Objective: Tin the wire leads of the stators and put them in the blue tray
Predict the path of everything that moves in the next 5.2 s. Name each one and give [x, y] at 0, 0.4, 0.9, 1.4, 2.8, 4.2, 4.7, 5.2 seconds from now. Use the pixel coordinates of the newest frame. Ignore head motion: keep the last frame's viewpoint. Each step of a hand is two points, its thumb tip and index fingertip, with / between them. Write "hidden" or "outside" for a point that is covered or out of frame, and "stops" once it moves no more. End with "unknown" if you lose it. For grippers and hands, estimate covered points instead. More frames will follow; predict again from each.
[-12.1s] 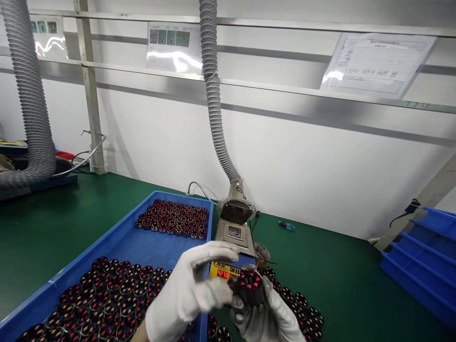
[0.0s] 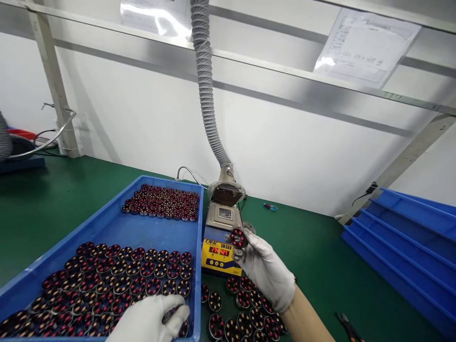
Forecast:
round black stator with red and copper windings: [238, 239] [218, 280] [199, 306] [195, 326] [136, 226] [122, 213] stops
round black stator with red and copper windings: hidden hidden hidden hidden hidden outside [257, 264] [260, 254]
left hand: [180, 306]/[186, 317] [183, 302]/[182, 319] [182, 312]/[185, 317] [189, 316]/[191, 300] [134, 285]/[135, 299] outside [249, 267]/[254, 266] [242, 265]/[257, 237]
right hand: [246, 232]/[239, 230] [208, 297]/[229, 281] [189, 313]/[212, 316] [179, 336]/outside [129, 224]/[132, 225] [305, 278]/[319, 272] [295, 243]/[287, 234] [280, 254]/[264, 237]

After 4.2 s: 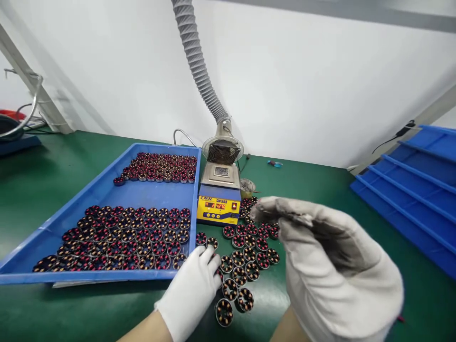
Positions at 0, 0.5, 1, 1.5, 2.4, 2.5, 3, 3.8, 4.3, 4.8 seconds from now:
round black stator with red and copper windings: [217, 276] [236, 210] [240, 200] [231, 209] [226, 194] [227, 194] [220, 192] [222, 197] [213, 196] [212, 194]
left hand: [214, 284]/[215, 281] [228, 214]/[232, 212] [223, 213]/[236, 182] [237, 211]/[245, 197] [222, 202]/[231, 183] [224, 202]/[232, 183] [209, 197]/[219, 176] [228, 218]/[232, 180] [196, 181]/[202, 174] [206, 196]/[214, 178]
right hand: [281, 217]/[298, 207] [281, 183]/[273, 176] [259, 197]/[246, 182] [241, 207]/[239, 209] [236, 191]/[230, 177] [235, 193]/[230, 179] [221, 193]/[226, 179] [238, 192]/[237, 184] [224, 194]/[223, 183] [221, 193]/[223, 180]

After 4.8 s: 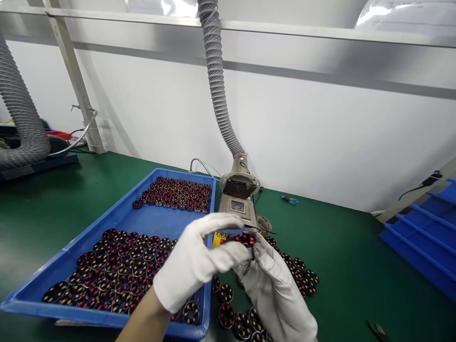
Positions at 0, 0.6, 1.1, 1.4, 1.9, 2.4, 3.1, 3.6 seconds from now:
round black stator with red and copper windings: [244, 245] [257, 247] [250, 249] [247, 250] [249, 256] [248, 243] [246, 251] [236, 252]
left hand: [237, 245]/[247, 228] [255, 262]/[264, 236] [252, 258]/[255, 243] [229, 233]/[235, 228] [226, 245]/[234, 232] [230, 236]/[232, 207] [227, 235]/[228, 221] [232, 226]/[232, 210]
right hand: [258, 249]/[254, 230] [273, 245]/[269, 233] [264, 245]/[256, 234] [264, 248]/[250, 234] [269, 257]/[249, 238] [238, 249]/[258, 235] [239, 256]/[250, 258] [232, 259]/[241, 259]

